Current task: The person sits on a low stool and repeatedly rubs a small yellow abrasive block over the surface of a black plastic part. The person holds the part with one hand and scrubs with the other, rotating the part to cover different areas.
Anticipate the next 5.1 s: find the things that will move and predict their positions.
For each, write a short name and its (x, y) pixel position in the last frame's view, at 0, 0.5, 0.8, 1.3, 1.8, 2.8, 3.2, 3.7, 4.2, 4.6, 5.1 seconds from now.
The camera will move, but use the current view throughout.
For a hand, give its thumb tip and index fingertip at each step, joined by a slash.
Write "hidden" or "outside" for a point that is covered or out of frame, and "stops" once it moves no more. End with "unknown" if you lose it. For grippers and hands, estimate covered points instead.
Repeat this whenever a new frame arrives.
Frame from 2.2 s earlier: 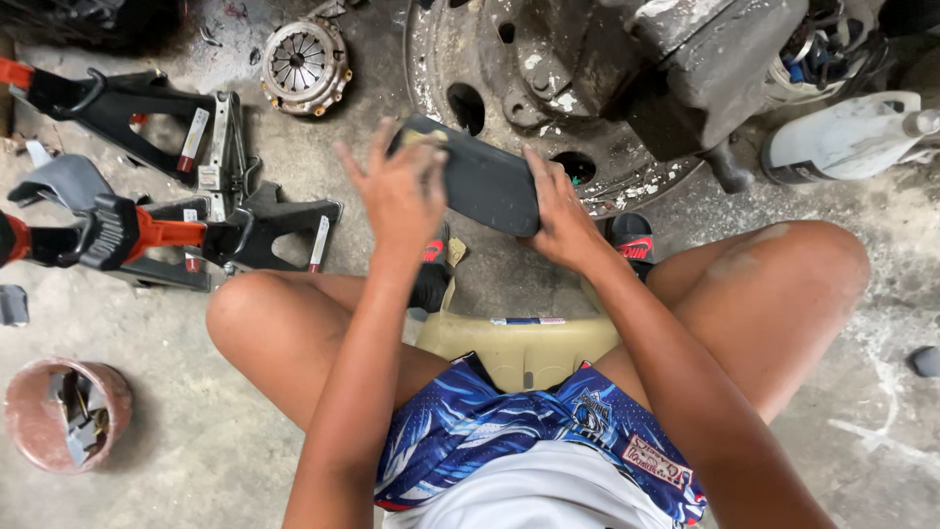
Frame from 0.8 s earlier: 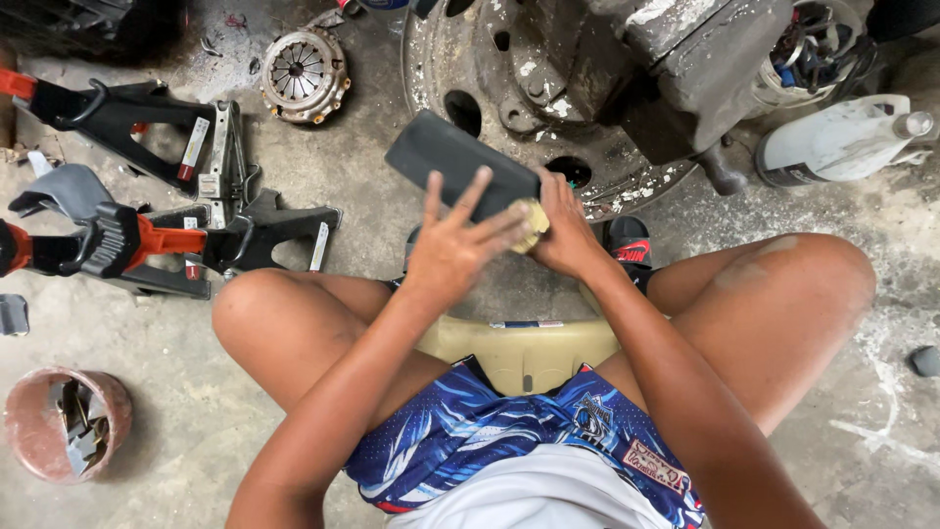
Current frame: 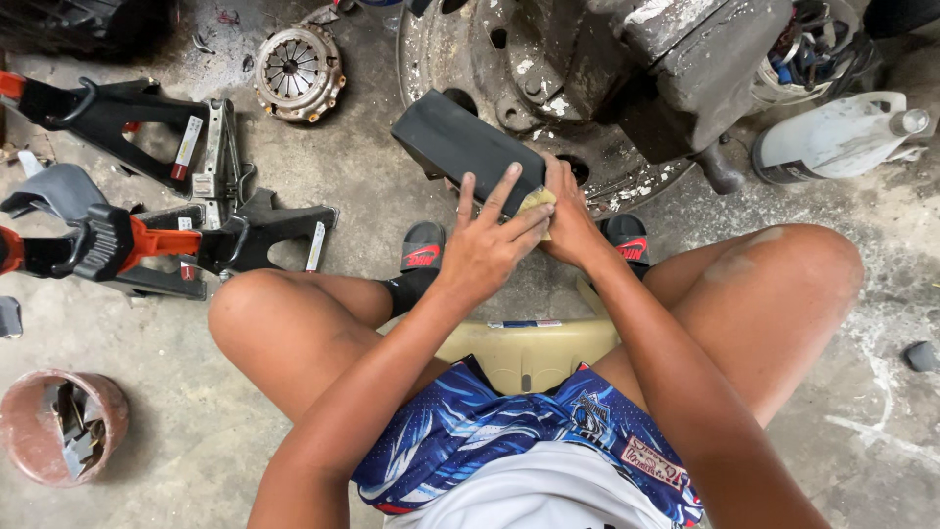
small yellow-backed sandpaper piece: (538, 209) (449, 160) (436, 149) (544, 224) (450, 150) (543, 220) (447, 145) (534, 199) (444, 176) (431, 157) (506, 198)
left hand: (525, 241)/(545, 220) (447, 182)/(460, 166) (439, 182)/(459, 143) (533, 241)/(547, 228) (435, 169)/(445, 157) (526, 224)/(542, 219) (423, 167)/(438, 147) (529, 234)/(548, 220) (441, 199)/(460, 184) (441, 187)/(456, 154) (506, 231)/(529, 203)

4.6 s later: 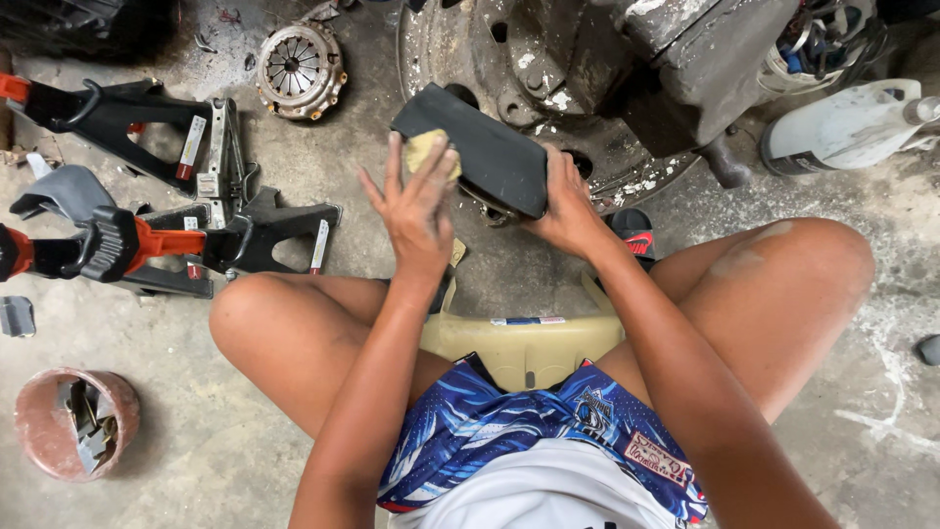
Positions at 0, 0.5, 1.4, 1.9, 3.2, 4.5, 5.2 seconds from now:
small yellow-backed sandpaper piece: (432, 154) (508, 195) (392, 134) (388, 125) (527, 193) (492, 175) (566, 139)
left hand: (442, 184)/(457, 151) (509, 228)/(531, 200) (419, 161)/(425, 128) (404, 152)/(411, 117) (516, 231)/(546, 198) (472, 181)/(485, 184) (507, 159)/(521, 148)
right hand: (516, 221)/(538, 140) (520, 219)/(547, 144) (523, 219)/(541, 141) (528, 222)/(547, 142) (528, 212)/(552, 143) (527, 223)/(553, 132) (566, 150)/(561, 123)

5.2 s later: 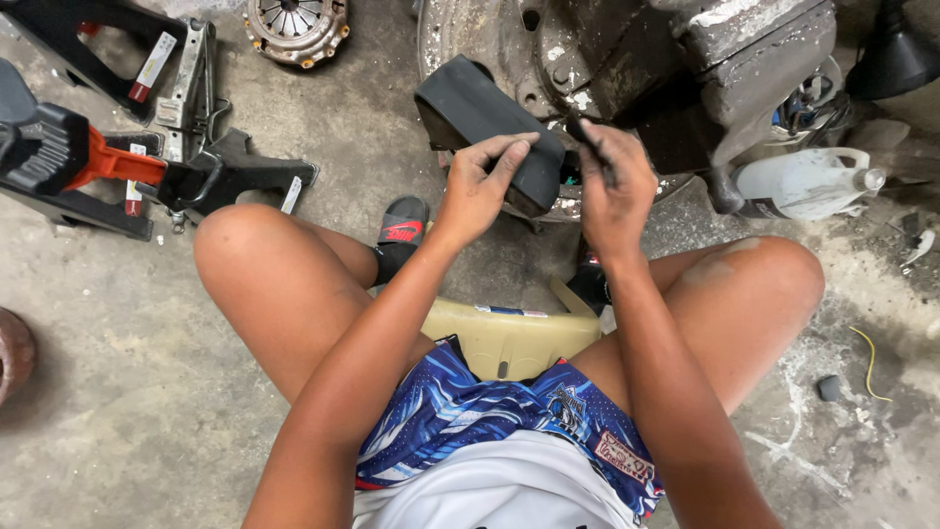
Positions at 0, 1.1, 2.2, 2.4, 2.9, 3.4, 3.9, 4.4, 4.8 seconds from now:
black plastic part: (488, 129) (483, 129) (451, 164) (451, 169) (454, 165) (456, 163) stops
small yellow-backed sandpaper piece: (585, 137) (545, 239) (521, 205) (525, 221) (525, 222) (531, 214) (493, 130) (575, 178) (512, 162)
left hand: (521, 146)/(534, 138) (510, 155)/(523, 142) (473, 189)/(419, 154) (467, 186)/(455, 171) (475, 183)/(465, 167) (479, 181)/(468, 166) (487, 179)/(477, 164) stops
right hand: (582, 147)/(583, 120) (543, 249)/(543, 221) (529, 239)/(530, 199) (528, 243)/(527, 207) (530, 241)/(531, 203) (537, 230)/(533, 198) (533, 150)/(496, 115) (606, 205)/(570, 173) (550, 185)/(510, 158)

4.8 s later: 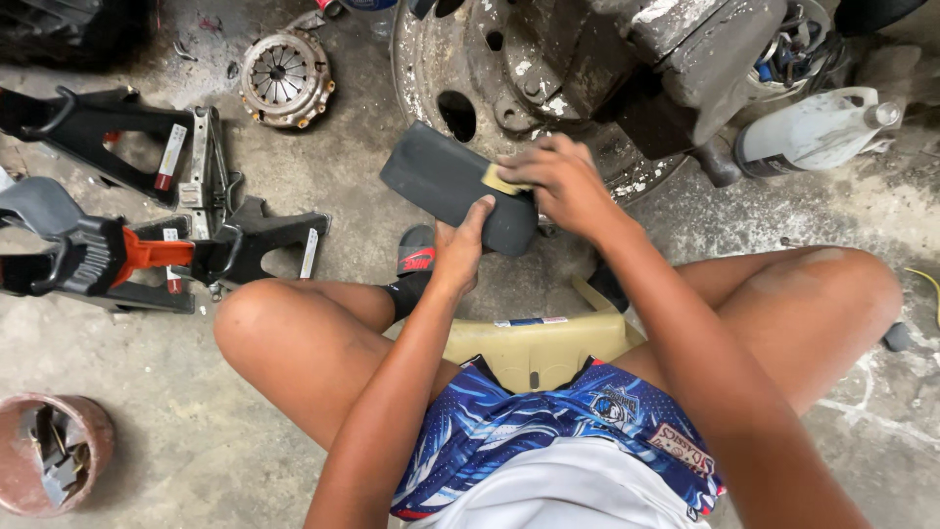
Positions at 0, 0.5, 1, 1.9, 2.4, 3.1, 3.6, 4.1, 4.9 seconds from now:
black plastic part: (458, 187) (457, 189) (463, 187) (465, 191) (468, 186) (467, 192) (468, 193) (469, 178) (496, 168)
small yellow-backed sandpaper piece: (504, 178) (482, 153) (590, 187) (454, 135) (584, 223) (471, 132) (539, 176) (588, 215) (584, 186)
left hand: (486, 200)/(475, 188) (487, 200)/(476, 187) (493, 199)/(483, 189) (502, 203)/(495, 196) (501, 200)/(498, 193) (506, 206)/(497, 199) (503, 205)/(498, 198) (474, 172)/(474, 166) (492, 158)/(514, 160)
right hand: (546, 192)/(502, 175) (509, 170)/(474, 150) (602, 200)/(588, 171) (466, 147)/(443, 131) (582, 224)/(570, 207) (469, 142)/(461, 126) (532, 184)/(524, 172) (582, 218)/(581, 215) (586, 211)/(583, 184)

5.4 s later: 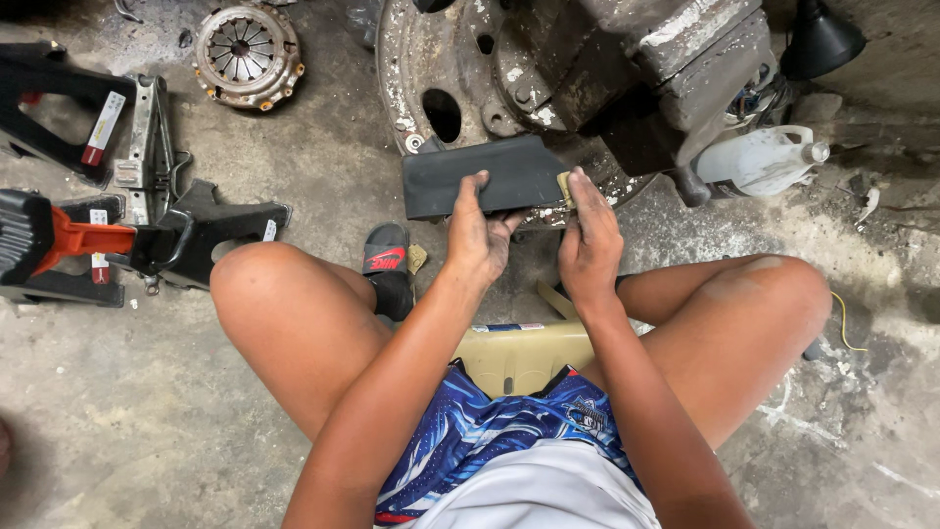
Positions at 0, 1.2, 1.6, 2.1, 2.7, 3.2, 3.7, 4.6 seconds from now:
black plastic part: (485, 178) (459, 186) (443, 189) (442, 196) (441, 218) (439, 225) (429, 221) (430, 230)
small yellow-backed sandpaper piece: (567, 187) (544, 196) (525, 196) (523, 200) (493, 249) (520, 217) (481, 238) (528, 228)
left hand: (481, 174)/(493, 172) (434, 184)/(462, 179) (414, 187)/(444, 178) (405, 195)/(432, 185) (414, 220)/(433, 215) (403, 228)/(423, 224) (392, 222)/(414, 217) (400, 229)/(416, 225)
right hand: (575, 213)/(575, 176) (542, 214)/(544, 173) (526, 225)/(527, 182) (521, 222)/(528, 179) (510, 260)/(491, 235) (522, 238)/(524, 199) (506, 274)/(492, 236) (514, 226)/(517, 218)

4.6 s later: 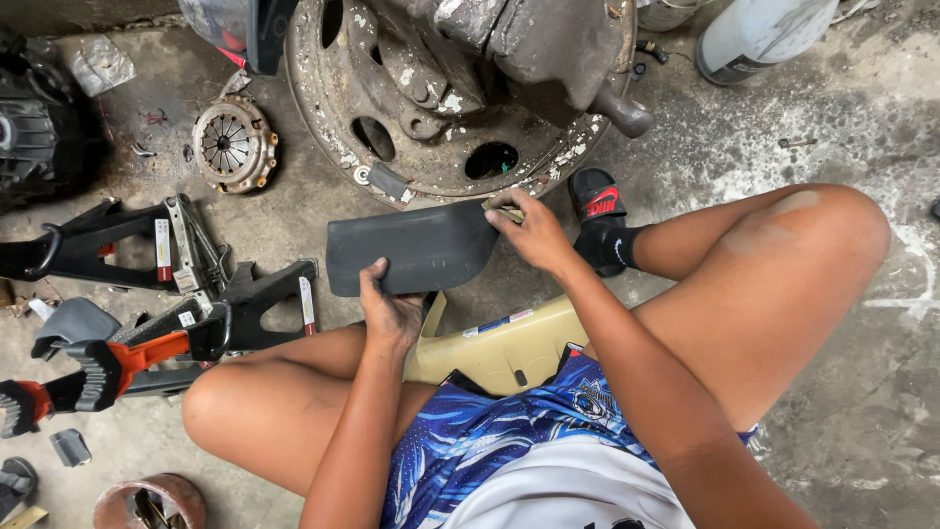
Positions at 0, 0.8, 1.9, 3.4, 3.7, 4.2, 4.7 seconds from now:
black plastic part: (411, 250) (435, 223) (425, 241) (417, 251) (413, 251) (405, 246) (405, 249)
small yellow-backed sandpaper piece: (507, 212) (541, 205) (507, 210) (512, 213) (462, 218) (450, 211) (472, 207)
left hand: (379, 262)/(399, 249) (417, 222)/(441, 219) (401, 252)/(426, 237) (384, 260)/(408, 247) (382, 264)/(401, 247) (369, 261)/(390, 242) (378, 261)/(399, 246)
right hand: (490, 216)/(494, 205) (531, 209)/(532, 200) (510, 215)/(502, 201) (510, 210)/(503, 202) (478, 235)/(469, 222) (462, 229)/(453, 214) (470, 214)/(462, 201)

